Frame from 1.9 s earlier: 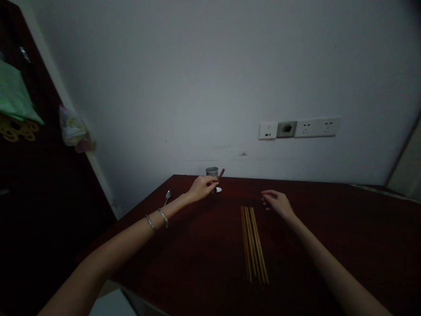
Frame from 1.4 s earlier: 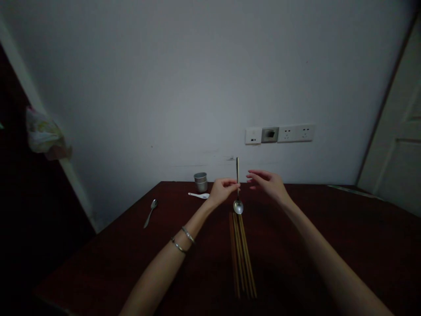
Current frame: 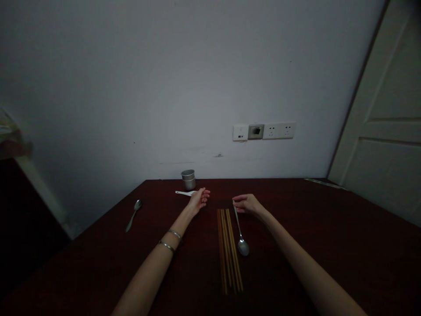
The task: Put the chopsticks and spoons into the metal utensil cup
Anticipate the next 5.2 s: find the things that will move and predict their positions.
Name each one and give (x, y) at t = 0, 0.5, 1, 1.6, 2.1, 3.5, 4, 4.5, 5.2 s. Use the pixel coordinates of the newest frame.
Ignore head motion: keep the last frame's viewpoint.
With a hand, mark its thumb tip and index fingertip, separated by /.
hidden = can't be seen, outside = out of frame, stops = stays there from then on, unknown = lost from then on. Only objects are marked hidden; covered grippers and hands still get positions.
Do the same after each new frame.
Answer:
long-handled metal spoon: (239, 231) (239, 236) stops
shorter metal spoon: (134, 213) (134, 213) (134, 213) (134, 213) (134, 213) (134, 213) (134, 208) (135, 203) (221, 182)
left hand: (206, 189)/(209, 193) (202, 192)/(206, 195) (202, 193)/(206, 196) (202, 194)/(206, 197) (203, 194)/(206, 197) (147, 195)/(146, 196) unknown
right hand: (233, 204)/(233, 200) (230, 212)/(232, 209) (231, 215)/(233, 214) (232, 215)/(233, 214) (232, 212)/(236, 210) (246, 205)/(247, 208) (246, 205)/(247, 208) (246, 205)/(247, 207) (220, 195)/(220, 191)

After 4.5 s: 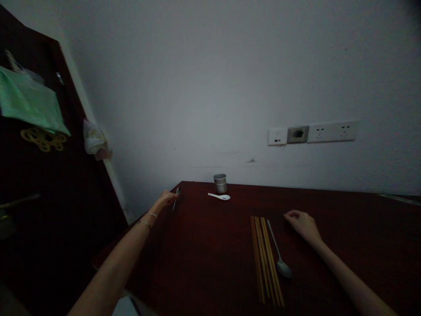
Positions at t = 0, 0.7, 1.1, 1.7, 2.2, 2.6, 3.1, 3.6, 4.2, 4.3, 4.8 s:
shorter metal spoon: (176, 198) (255, 187) (262, 189) (280, 198) (281, 207) (285, 213) (289, 236) (285, 242) stops
left hand: (179, 195)/(175, 196) (258, 183)/(257, 185) (265, 186)/(263, 187) (282, 202)/(285, 204) (287, 206)/(284, 206) (292, 208)/(288, 209) (259, 189)/(259, 196) (244, 192)/(244, 200) (241, 194)/(242, 201) stops
right hand: (285, 215)/(286, 218) (255, 199)/(254, 196) (258, 199)/(258, 199) (290, 212)/(289, 214) (291, 189)/(291, 191) (288, 183)/(289, 184) (283, 204)/(284, 206) (277, 215)/(279, 216) (274, 218)/(277, 218) stops

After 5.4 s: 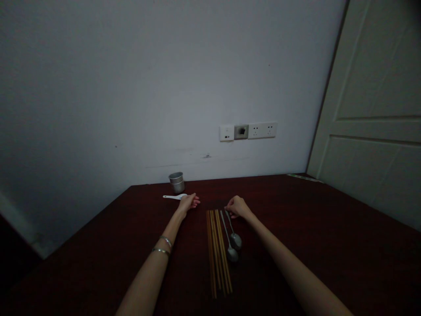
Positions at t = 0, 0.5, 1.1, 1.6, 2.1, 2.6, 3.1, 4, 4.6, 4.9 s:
white ceramic soup spoon: (175, 197) (175, 197) (175, 197) (175, 197) (177, 197) (177, 197) (175, 180) (218, 205) (224, 205) (236, 210)
left hand: (195, 193)/(198, 199) (195, 194)/(198, 199) (196, 194)/(198, 199) (166, 176)/(167, 179) (168, 192)/(165, 193) (165, 194)/(167, 194) (162, 173)/(164, 173) (216, 181)/(219, 184) (215, 181)/(216, 181) (201, 186)/(204, 193)
right hand: (225, 209)/(228, 210) (225, 209)/(226, 208) (226, 210)/(226, 209) (234, 198)/(235, 197) (234, 199)/(234, 198) (234, 199)/(234, 198) (233, 201)/(232, 200) (216, 193)/(216, 195) (221, 196)/(224, 199) (232, 203)/(236, 206)

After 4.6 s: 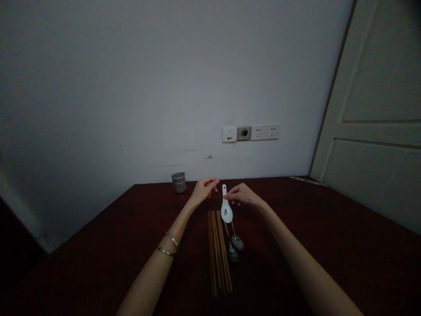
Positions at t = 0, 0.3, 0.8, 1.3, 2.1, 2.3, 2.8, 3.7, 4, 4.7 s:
white ceramic soup spoon: (226, 205) (238, 211) (239, 219) stops
left hand: (218, 181)/(219, 182) (203, 187)/(206, 193) (198, 193)/(201, 200) (199, 194)/(202, 201) (199, 194)/(202, 201) (199, 194)/(202, 201) (199, 195)/(202, 201) (196, 192)/(199, 198) (181, 186)/(177, 185) unknown
right hand: (223, 197)/(226, 200) (234, 204)/(238, 207) (235, 212)/(241, 215) (235, 214)/(240, 216) (234, 215)/(241, 217) (234, 216)/(240, 217) (235, 216)/(240, 217) (262, 197)/(262, 195) (263, 196)/(261, 196) (262, 195)/(259, 198)

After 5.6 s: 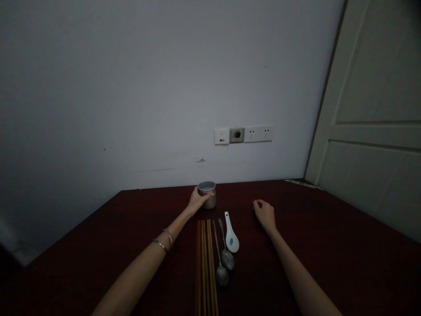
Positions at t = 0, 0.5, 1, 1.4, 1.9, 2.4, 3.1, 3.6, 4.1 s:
pair of reddish-brown chopsticks: (199, 268) (199, 268) (199, 268) (199, 268) (199, 268) (199, 268) (200, 269) (200, 268) (199, 251)
left hand: (212, 194)/(205, 186) (214, 197)/(205, 187) (201, 197)/(193, 186) (195, 219)/(194, 222) (198, 228)/(194, 234) (201, 227)/(195, 230) (203, 228)/(197, 229) (206, 226)/(197, 222) (200, 205)/(195, 207)
right hand: (256, 202)/(252, 204) (255, 202)/(252, 204) (255, 202)/(251, 204) (254, 205)/(250, 206) (252, 205)/(250, 207) (252, 205)/(250, 207) (252, 206)/(250, 207) (252, 206)/(249, 207) (234, 190)/(232, 192)

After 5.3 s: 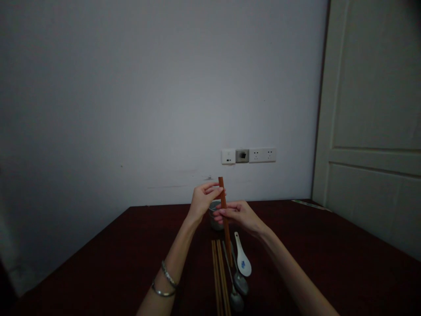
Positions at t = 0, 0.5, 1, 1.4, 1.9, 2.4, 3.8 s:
pair of reddish-brown chopsticks: (226, 221) (227, 223) (224, 221) (226, 225) (226, 226) (230, 231) (211, 220)
left hand: (223, 188)/(221, 184) (228, 191)/(227, 189) (227, 193)/(226, 191) (234, 198)/(235, 194) (233, 199)/(234, 197) (235, 206)/(236, 207) (214, 194)/(215, 195)
right hand: (221, 211)/(216, 209) (223, 213)/(217, 211) (230, 210)/(223, 202) (231, 189)/(227, 179) (227, 191)/(225, 187) (228, 194)/(224, 193) (209, 215)/(209, 217)

